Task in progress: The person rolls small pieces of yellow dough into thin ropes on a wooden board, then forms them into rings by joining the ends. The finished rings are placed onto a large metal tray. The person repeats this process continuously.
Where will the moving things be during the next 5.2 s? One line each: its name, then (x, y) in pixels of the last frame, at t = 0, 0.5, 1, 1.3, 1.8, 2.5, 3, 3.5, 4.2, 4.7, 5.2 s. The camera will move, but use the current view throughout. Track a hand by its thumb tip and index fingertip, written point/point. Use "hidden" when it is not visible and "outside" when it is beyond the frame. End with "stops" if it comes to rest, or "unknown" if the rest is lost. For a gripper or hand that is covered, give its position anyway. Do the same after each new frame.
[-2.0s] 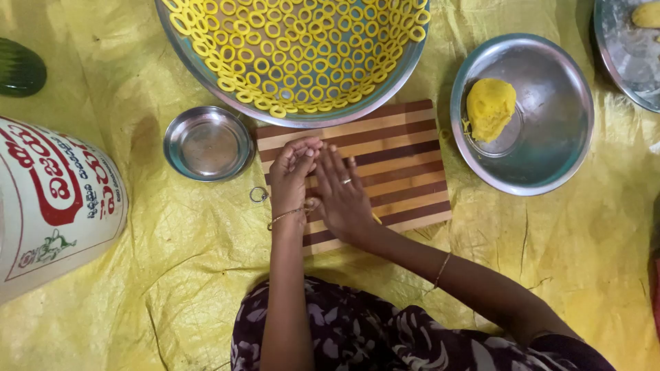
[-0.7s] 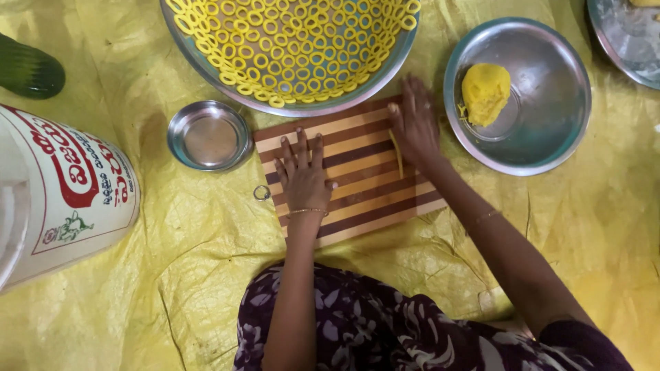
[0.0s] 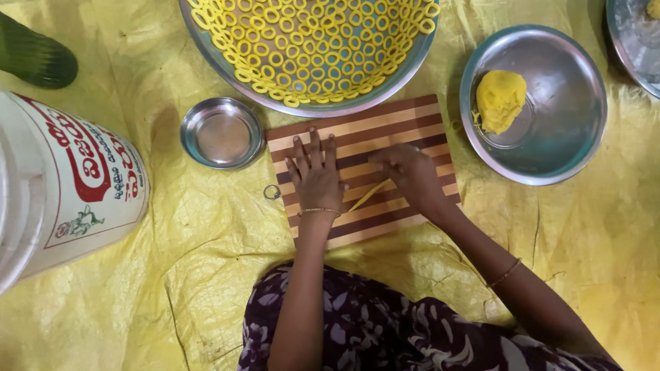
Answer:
yellow dough piece (rope/ring): (370, 194) (385, 191) (384, 201) (384, 207) (383, 205) (384, 190) (385, 191) (387, 184) (391, 174) (388, 173) (387, 179)
right hand: (378, 167)/(376, 158) (415, 189)/(405, 183) (348, 155)/(360, 123) (347, 188)/(364, 151) (345, 180)/(364, 139) (354, 220)/(373, 177) (356, 227)/(375, 183) (370, 221)/(390, 179) (372, 196)/(394, 156) (363, 203)/(382, 164) (359, 207)/(377, 166)

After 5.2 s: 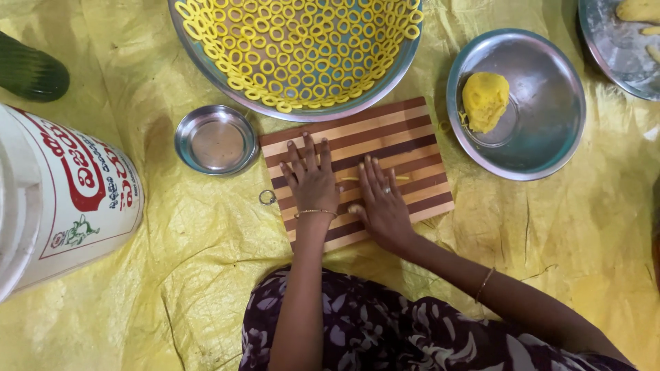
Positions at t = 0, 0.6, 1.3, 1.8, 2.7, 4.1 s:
left hand: (341, 185)/(323, 140) (318, 171)/(319, 139) (320, 158)/(314, 137) stops
right hand: (349, 207)/(365, 166) (336, 235)/(347, 188) (367, 194)/(383, 153) (368, 200)/(384, 160) (352, 210)/(368, 165) (346, 213)/(364, 168)

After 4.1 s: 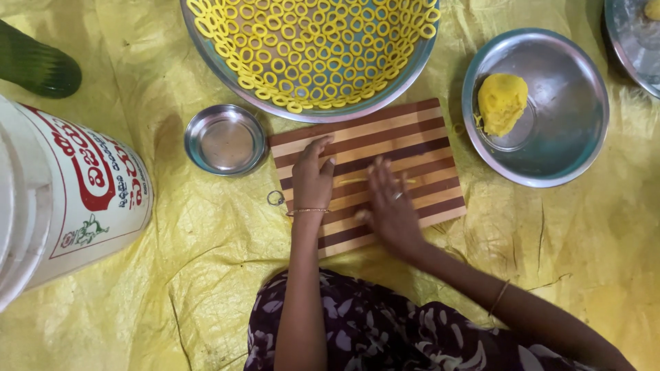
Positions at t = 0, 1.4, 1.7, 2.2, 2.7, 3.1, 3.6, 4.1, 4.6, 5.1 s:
yellow dough piece (rope/ring): (376, 180) (377, 179) (381, 168) (390, 167) (396, 144) (394, 144) (394, 148) (385, 158) stops
left hand: (333, 158)/(330, 136) (336, 159)/(331, 137) (335, 159)/(331, 136) (372, 171)/(382, 152) (378, 162)/(380, 155) stops
right hand: (355, 213)/(375, 168) (385, 210)/(405, 170) (416, 174)/(416, 161) (403, 172)/(401, 158) (414, 146)/(416, 134) (413, 150)/(413, 140) (414, 148)/(413, 136) (393, 171)/(396, 161) (392, 163)/(403, 155) (399, 162)/(402, 151)

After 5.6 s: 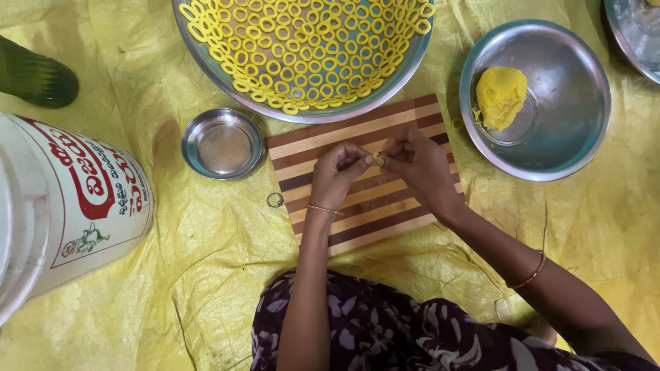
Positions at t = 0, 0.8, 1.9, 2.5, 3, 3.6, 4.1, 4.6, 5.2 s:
yellow dough piece (rope/ring): (374, 156) (367, 152) (363, 148) (348, 139) (357, 152) (364, 152) (364, 154) (364, 155) (359, 157)
short yellow dough strip: hidden hidden hidden (374, 171) (382, 188) stops
left hand: (371, 158)/(368, 155) (361, 152)/(364, 139) (360, 154)/(357, 135) (343, 146)/(340, 130) (351, 151)/(345, 127) (359, 157)/(348, 127) (360, 159)/(351, 130) (358, 161)/(359, 147) (362, 166)/(352, 137)
right hand: (380, 160)/(389, 149) (390, 156)/(397, 138) (365, 157)/(367, 151) (381, 175)/(369, 165) (374, 155)/(374, 141) (371, 161)/(373, 150) (371, 154)/(373, 145) (370, 153)/(369, 146) (374, 151)/(366, 143)

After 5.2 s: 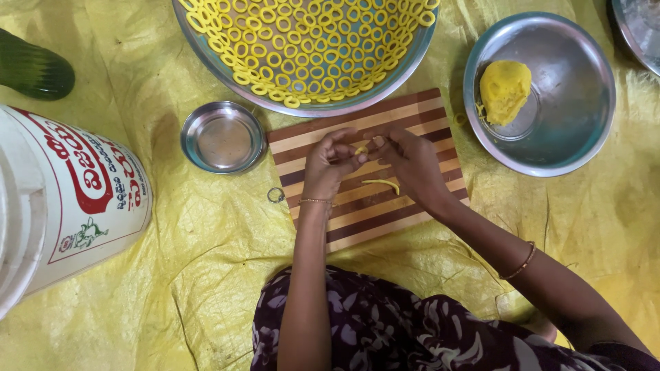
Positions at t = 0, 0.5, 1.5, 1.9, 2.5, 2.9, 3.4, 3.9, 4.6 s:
yellow dough piece (rope/ring): (362, 150) (365, 147) (356, 141) (358, 148) (358, 149) (345, 116) (317, 102) stops
left hand: (366, 160)/(356, 130) (360, 154)/(354, 127) (352, 147)/(347, 126) (354, 147)/(345, 128) (355, 149)/(354, 136) (316, 133)/(311, 121) (281, 124)/(279, 115) (283, 123)/(281, 115) (289, 120)/(283, 113)
right hand: (378, 144)/(370, 136) (387, 143)/(382, 132) (386, 148)/(380, 135) (383, 147)/(372, 135) (368, 154)/(365, 140) (349, 118)/(353, 110) (318, 101)/(309, 98) (319, 98)/(306, 96) (425, 159)/(428, 153)

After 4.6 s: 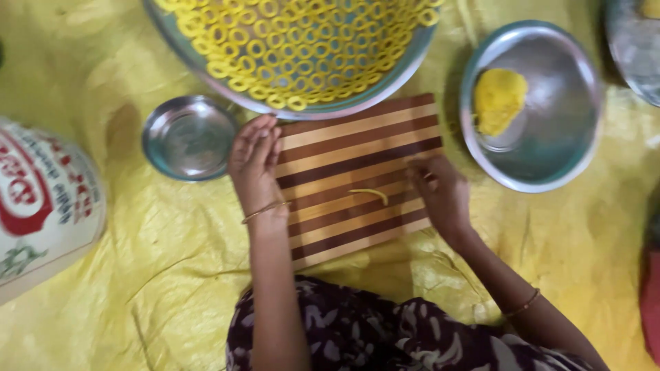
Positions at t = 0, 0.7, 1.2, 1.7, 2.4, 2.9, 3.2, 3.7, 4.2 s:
short yellow dough strip: (371, 192) (371, 192) (371, 192) (371, 192) (375, 172) (388, 167) (368, 203) (374, 180) (379, 157)
small pinch of yellow dough: hidden (510, 112) (384, 175) (375, 192) hidden hidden hidden hidden hidden
right hand: (414, 173)/(416, 167) (509, 113)/(528, 102) (394, 177)/(390, 170) (387, 139)/(402, 119) (369, 133)/(399, 94) (381, 117)/(415, 78) (319, 200)/(335, 156) (348, 161)/(368, 121) (380, 121)/(406, 82)

